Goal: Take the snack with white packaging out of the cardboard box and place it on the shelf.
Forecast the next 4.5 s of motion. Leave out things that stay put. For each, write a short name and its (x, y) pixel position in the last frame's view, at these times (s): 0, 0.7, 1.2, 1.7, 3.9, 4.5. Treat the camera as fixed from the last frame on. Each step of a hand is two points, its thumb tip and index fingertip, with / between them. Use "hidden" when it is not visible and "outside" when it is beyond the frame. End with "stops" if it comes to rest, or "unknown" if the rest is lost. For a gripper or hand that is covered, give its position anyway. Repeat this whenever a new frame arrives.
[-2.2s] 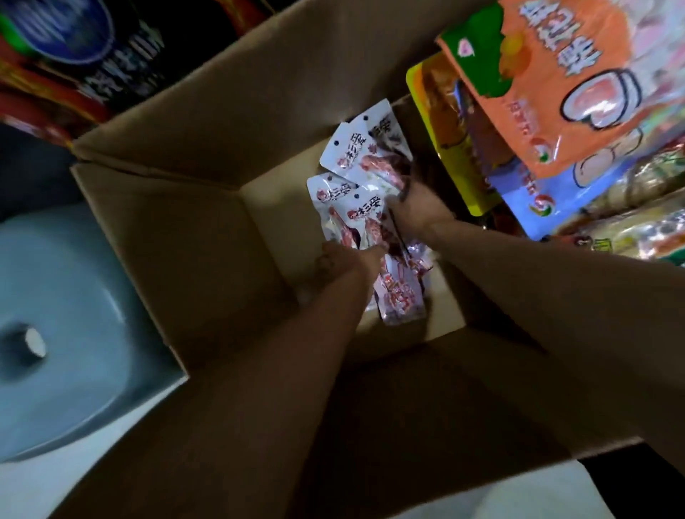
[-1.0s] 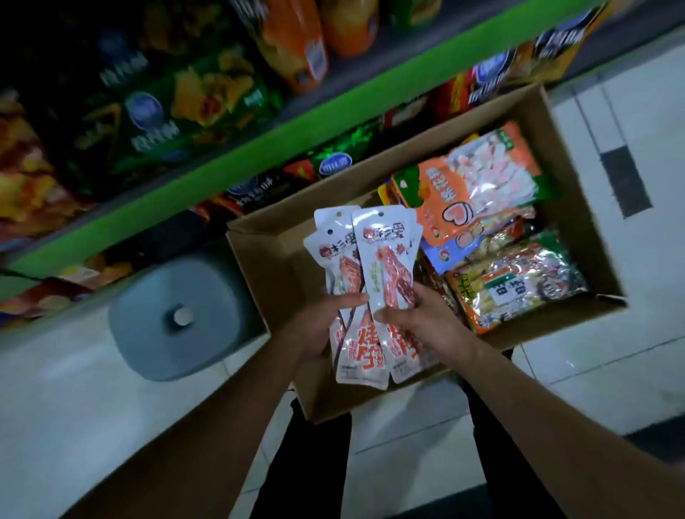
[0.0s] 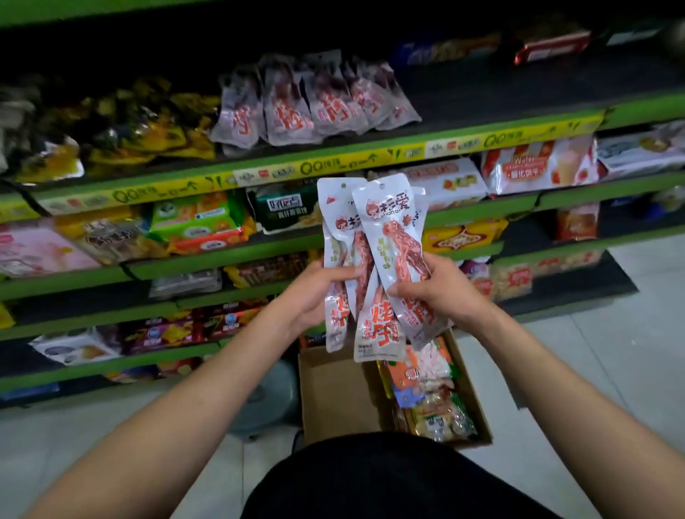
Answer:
white snack packet: (405, 260) (311, 132) (308, 90) (304, 104) hidden hidden
white snack packet: (372, 289) (305, 211) (284, 154) (284, 169) (249, 151) (246, 149)
white snack packet: hidden (262, 165) (236, 129) (234, 153) (204, 125) (196, 123)
left hand: (367, 277)/(370, 264) (313, 193)/(316, 179) (284, 136)/(277, 118) (280, 159)/(277, 142) (247, 142)/(244, 125) (244, 140)/(242, 123)
right hand: (389, 293)/(390, 269) (348, 150)/(338, 151) (352, 118)/(338, 120) (354, 144)/(336, 143) unknown

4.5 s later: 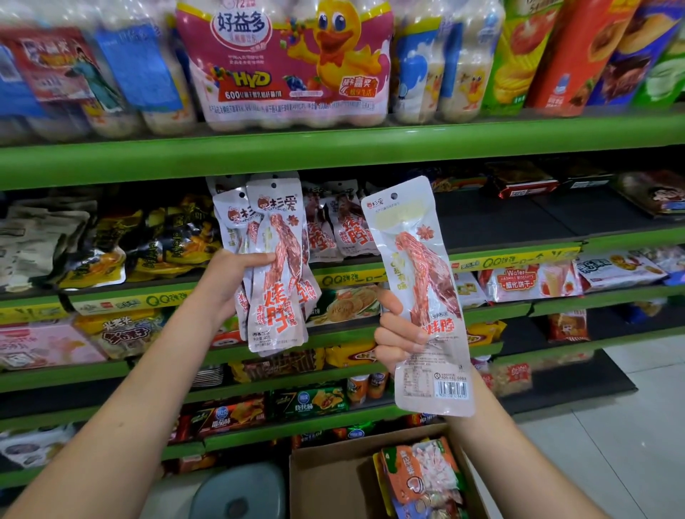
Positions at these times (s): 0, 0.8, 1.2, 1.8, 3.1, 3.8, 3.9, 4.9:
white snack packet: hidden (377, 312) (376, 298) (390, 215) (383, 217) stops
white snack packet: (277, 265) (278, 265) (278, 264) (277, 265) (325, 278) (362, 271) (366, 268) (368, 267)
white snack packet: hidden hidden hidden hidden hidden (304, 251) (294, 243) (288, 243)
white snack packet: (238, 244) (237, 244) (237, 242) (239, 247) (290, 293) (289, 290) (274, 274) (264, 266)
left hand: (277, 259)/(276, 243) (278, 260)/(276, 246) (278, 259)/(274, 244) (281, 258)/(277, 243) (318, 269)/(321, 263) (288, 249)/(288, 250) (276, 236)/(277, 238) (269, 222)/(241, 231)

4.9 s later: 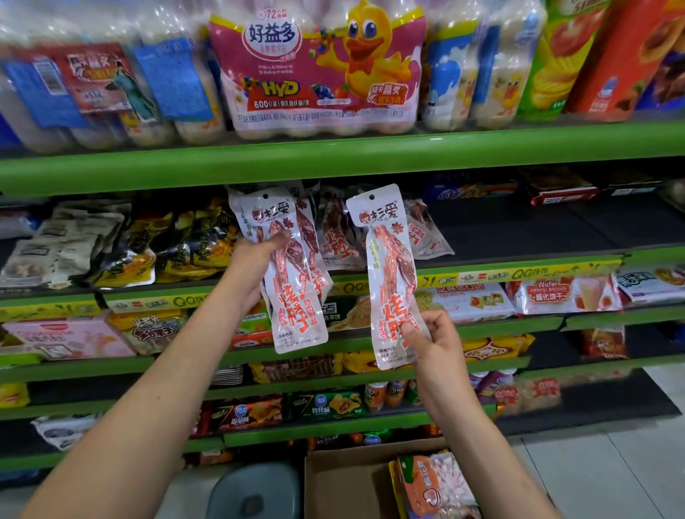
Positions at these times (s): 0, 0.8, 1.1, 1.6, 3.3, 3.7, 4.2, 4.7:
white snack packet: (391, 276) (397, 282) (398, 285) (398, 289) hidden (374, 310) (417, 248) (425, 214)
left hand: (292, 228)/(265, 235) (294, 230)/(272, 235) (295, 236)/(282, 235) (293, 237)/(288, 235) (294, 234)/(282, 236) (292, 235)/(286, 236) stops
right hand: (402, 323)/(408, 324) (401, 337)/(411, 338) (401, 339)/(412, 340) (395, 355)/(417, 342) unknown

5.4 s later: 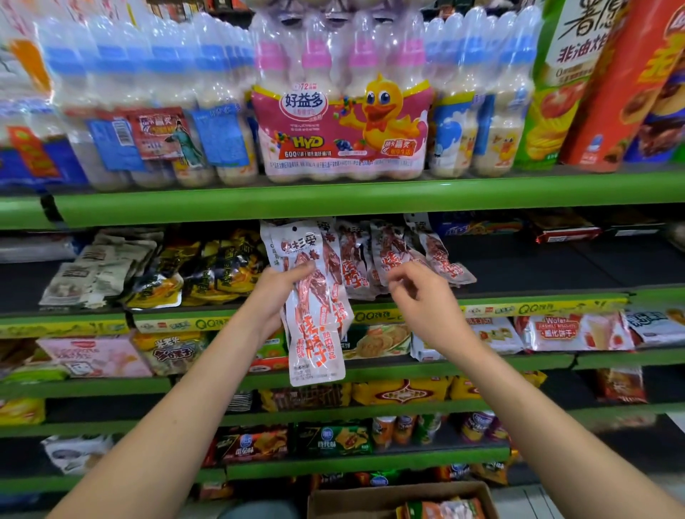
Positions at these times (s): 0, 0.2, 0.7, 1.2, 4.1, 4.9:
white snack packet: (335, 278) (360, 279) (393, 304) (409, 327) (419, 374) (360, 259)
white snack packet: (308, 303) (331, 314) (314, 299) (306, 302) (308, 303) (312, 304)
white snack packet: hidden hidden (290, 274) (279, 302) stops
left hand: (319, 266)/(318, 270) (339, 274)/(340, 270) (333, 263)/(328, 268) (311, 266)/(292, 256) (318, 267)/(290, 257) (312, 267)/(293, 257)
right hand: (392, 282)/(384, 278) (358, 299)/(365, 287) (403, 320)/(404, 313) (420, 344)/(421, 337) (404, 348)/(375, 368) (354, 255)/(366, 250)

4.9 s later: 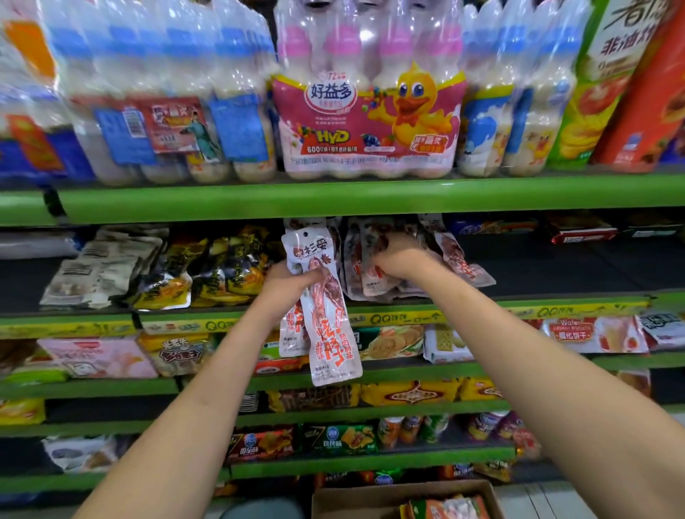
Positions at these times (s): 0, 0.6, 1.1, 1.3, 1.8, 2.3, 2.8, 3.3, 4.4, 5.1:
white snack packet: (377, 259) (390, 265) stops
white snack packet: (325, 305) (326, 298) (382, 338) (406, 338) (419, 347) (424, 371) (423, 367) (427, 364) (431, 371) (433, 375)
white snack packet: (294, 300) (293, 300) (323, 334) (333, 340) (355, 338) (354, 367) (363, 371) (365, 368) (370, 372) (374, 372)
left hand: (327, 267)/(305, 256) (325, 252)/(303, 248) (341, 312)/(339, 302) (341, 340)/(341, 317) (349, 335)/(352, 323) (346, 365)/(354, 354) (355, 368)/(362, 359) (358, 365)/(365, 353) (362, 368)/(370, 355) (364, 371)/(373, 356)
right hand: (369, 255)/(381, 249) (355, 301)/(354, 281) (388, 351)/(390, 329) (411, 348)/(414, 331) (427, 359)/(431, 340) (432, 385)/(432, 365) (433, 382)/(435, 360) (435, 378)/(440, 355) (439, 386)/(441, 364) (447, 397)/(445, 371)

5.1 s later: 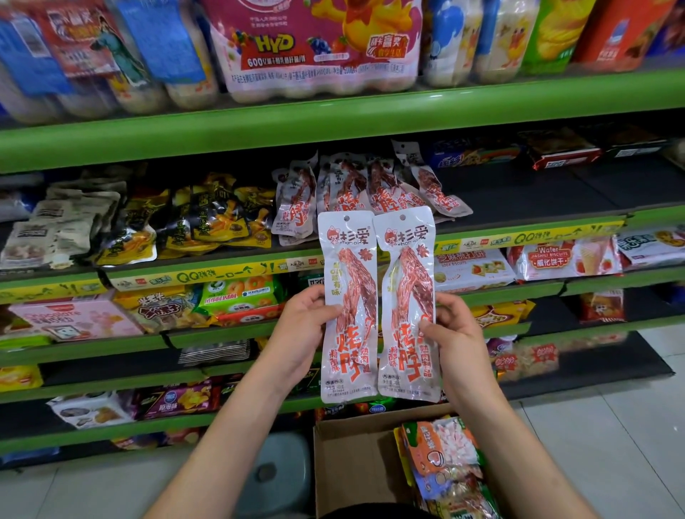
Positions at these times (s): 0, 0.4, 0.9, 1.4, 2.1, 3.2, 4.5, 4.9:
white snack packet: (408, 305) (407, 302) (442, 307) (413, 304) (410, 302) (379, 189) (379, 195) (382, 194)
white snack packet: (349, 307) (348, 303) (327, 296) (345, 303) (343, 297) (295, 206) (303, 199) (308, 200)
left hand: (339, 308)/(348, 293) (340, 306)/(348, 290) (339, 280)/(347, 280) (332, 285)/(361, 280) (332, 280)/(363, 281) (303, 180)/(300, 175) (331, 206)/(314, 180) (330, 172)/(327, 169)
right hand: (421, 325)/(419, 301) (420, 327)/(417, 299) (445, 284)/(413, 297) (425, 300)/(393, 297) (421, 294)/(386, 292) (367, 184)/(377, 167) (350, 183)/(362, 169) (359, 185)/(367, 176)

